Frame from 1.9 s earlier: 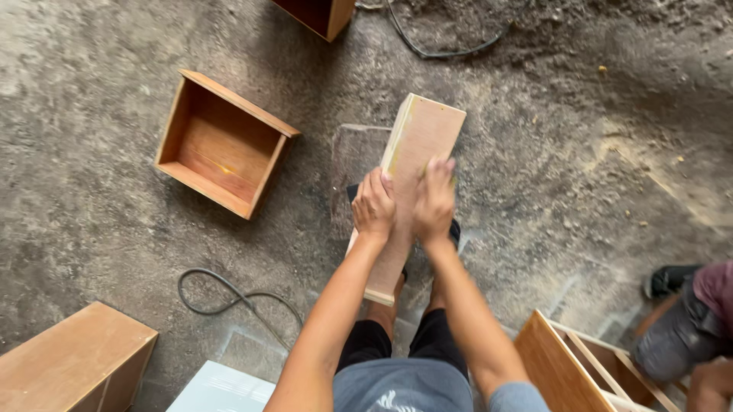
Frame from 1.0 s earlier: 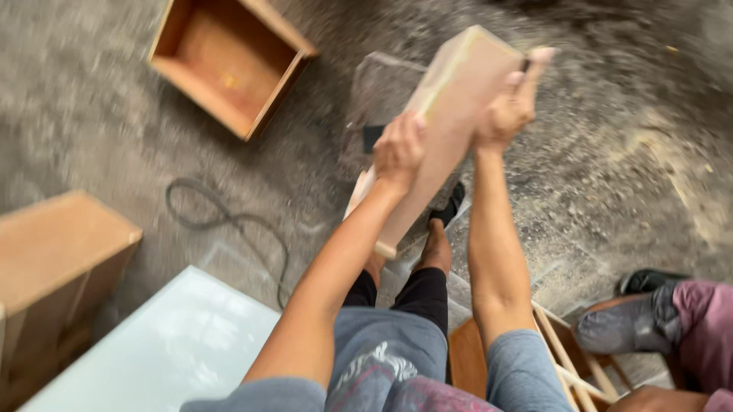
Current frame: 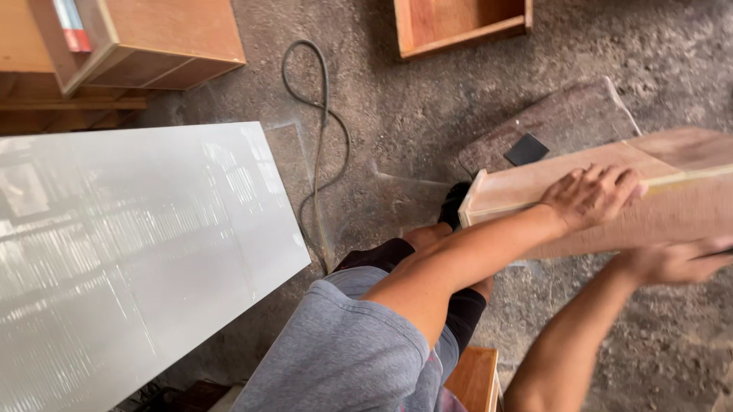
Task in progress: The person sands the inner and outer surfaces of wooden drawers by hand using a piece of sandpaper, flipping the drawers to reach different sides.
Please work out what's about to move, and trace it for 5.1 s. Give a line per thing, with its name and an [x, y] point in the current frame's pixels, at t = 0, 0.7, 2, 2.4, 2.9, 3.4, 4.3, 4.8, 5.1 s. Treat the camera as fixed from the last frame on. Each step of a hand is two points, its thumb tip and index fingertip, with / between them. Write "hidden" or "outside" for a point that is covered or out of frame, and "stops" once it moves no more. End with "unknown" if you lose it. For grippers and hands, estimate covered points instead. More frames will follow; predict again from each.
pale wooden drawer: [619, 197] [624, 217] [577, 231] [592, 227] [591, 227] [627, 220] [732, 210] [719, 229] [610, 287]
folded yellow and black sandpaper: hidden [511, 273] [532, 261] [524, 269] [636, 255] [668, 227] outside [731, 318] outside
left hand: [642, 189]/[632, 175] [643, 190]/[633, 179] [611, 189]/[598, 186] [631, 188]/[613, 185] [634, 191]/[621, 182] [639, 177]/[642, 149] [715, 250]/[722, 174] [671, 259]/outside [554, 352]/[630, 300]

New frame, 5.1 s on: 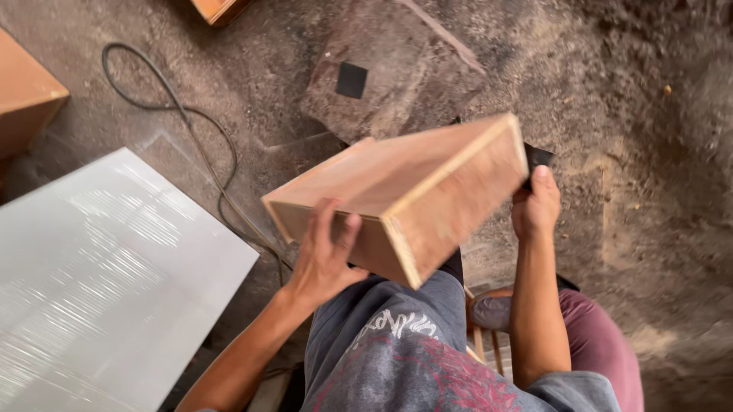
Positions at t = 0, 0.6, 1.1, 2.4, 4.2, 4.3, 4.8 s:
pale wooden drawer: [401, 189] [363, 157] [336, 160] [373, 191] [388, 109] [384, 108] [401, 136]
folded yellow and black sandpaper: [538, 159] [495, 155] [395, 174] [469, 242] hidden hidden hidden
left hand: [371, 269]/[354, 217] [315, 195]/[269, 157] [308, 193]/[260, 169] [383, 249]/[357, 188] [322, 188]/[265, 148] [319, 189]/[265, 146] [352, 142]/[350, 115]
right hand: [544, 169]/[530, 158] [494, 167]/[490, 151] [397, 178]/[393, 154] [461, 253]/[472, 239] [492, 64]/[490, 76] [492, 64]/[490, 76] unknown

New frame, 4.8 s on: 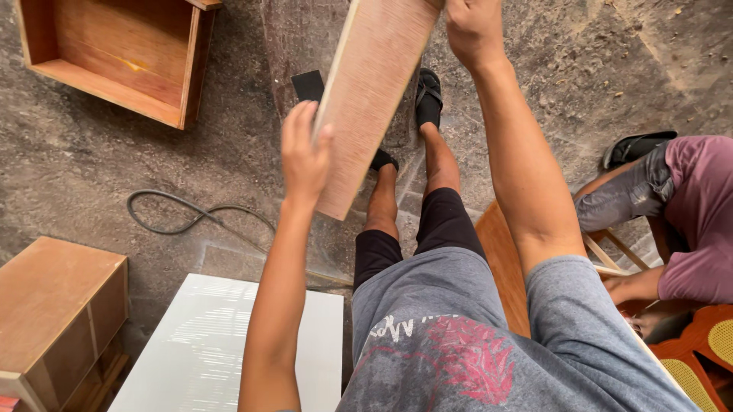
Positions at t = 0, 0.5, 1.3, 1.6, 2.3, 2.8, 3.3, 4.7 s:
pale wooden drawer: [369, 92] [395, 89] [393, 113] [390, 123] [397, 101] [394, 105] [397, 95] [400, 99]
folded yellow and black sandpaper: hidden hidden [424, 122] [428, 125] [409, 165] [441, 67] [413, 146] [454, 49]
left hand: [328, 128]/[310, 106] [374, 118]/[352, 97] stops

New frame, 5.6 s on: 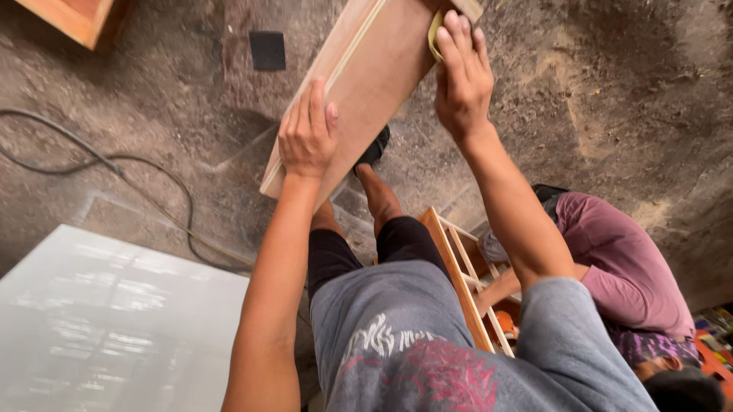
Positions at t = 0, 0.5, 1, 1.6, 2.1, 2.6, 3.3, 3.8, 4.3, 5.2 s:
pale wooden drawer: [366, 86] [364, 91] [366, 90] [372, 88] [379, 84] [384, 87] [359, 79] [281, 86] [292, 97] [369, 96]
folded yellow and black sandpaper: [441, 34] [400, 35] [414, 47] [478, 69] [445, 150] [385, 205] [406, 177] hidden hidden [285, 107]
left hand: [331, 105]/[317, 79] [332, 105]/[318, 77] [334, 110]/[318, 83] [332, 109]/[318, 82] [335, 106]/[321, 79] [348, 69]/[333, 23] outside [232, 118]/[219, 116] [219, 62]/[221, 54] [201, 43]/[213, 42]
right hand: [417, 71]/[412, 52] [414, 53]/[408, 31] [406, 61]/[401, 31] [479, 88]/[476, 67] [447, 162]/[441, 147] [395, 202]/[386, 192] [397, 173]/[401, 170] unknown

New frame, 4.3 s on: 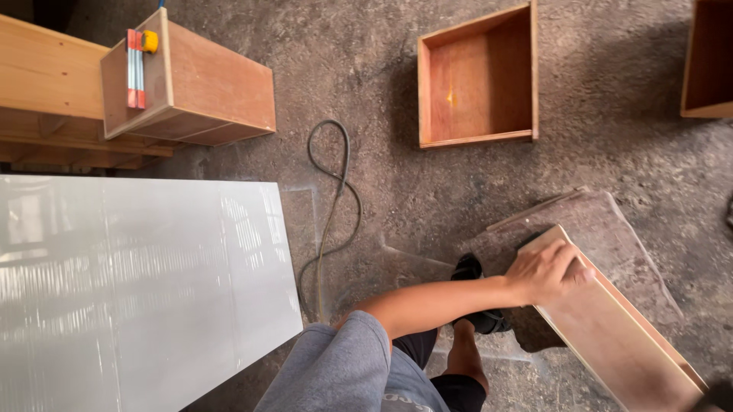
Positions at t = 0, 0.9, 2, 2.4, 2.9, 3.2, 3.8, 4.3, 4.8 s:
pale wooden drawer: [613, 332] [677, 391] [663, 386] [654, 390] [654, 391] [647, 385] [656, 378] [672, 386] [664, 381]
folded yellow and black sandpaper: hidden [617, 341] [615, 313] [607, 317] [626, 343] [574, 309] [571, 331] [610, 309] [578, 317]
left hand: [591, 276]/[576, 262] [590, 259]/[586, 258] [581, 254]/[572, 257] [580, 255]/[573, 259] [584, 258]/[575, 258] [575, 254]/[568, 255] [586, 253]/[574, 253] [592, 257]/[577, 258] [586, 254]/[573, 255]

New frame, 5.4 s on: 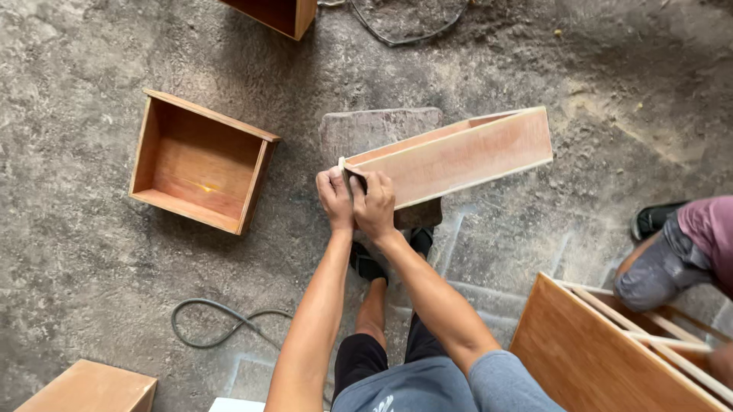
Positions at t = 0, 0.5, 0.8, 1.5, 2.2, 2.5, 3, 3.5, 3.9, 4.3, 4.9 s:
pale wooden drawer: [449, 157] [438, 160] [437, 158] [445, 155] [450, 164] [446, 168] [418, 174] [406, 180] [398, 187] [403, 191] [428, 177]
folded yellow and black sandpaper: [356, 181] [372, 211] [370, 209] [377, 223] [362, 187] [384, 223] [376, 234] [381, 239] [382, 239] [407, 241] [382, 246]
right hand: [356, 187]/[355, 178] [364, 200]/[362, 189] [364, 200]/[363, 188] [374, 212]/[373, 204] [368, 200]/[366, 189] [379, 231]/[376, 216] [374, 242]/[371, 227] [381, 250]/[380, 232] [377, 249]/[375, 234] [398, 251]/[402, 231] [392, 246]/[382, 234]

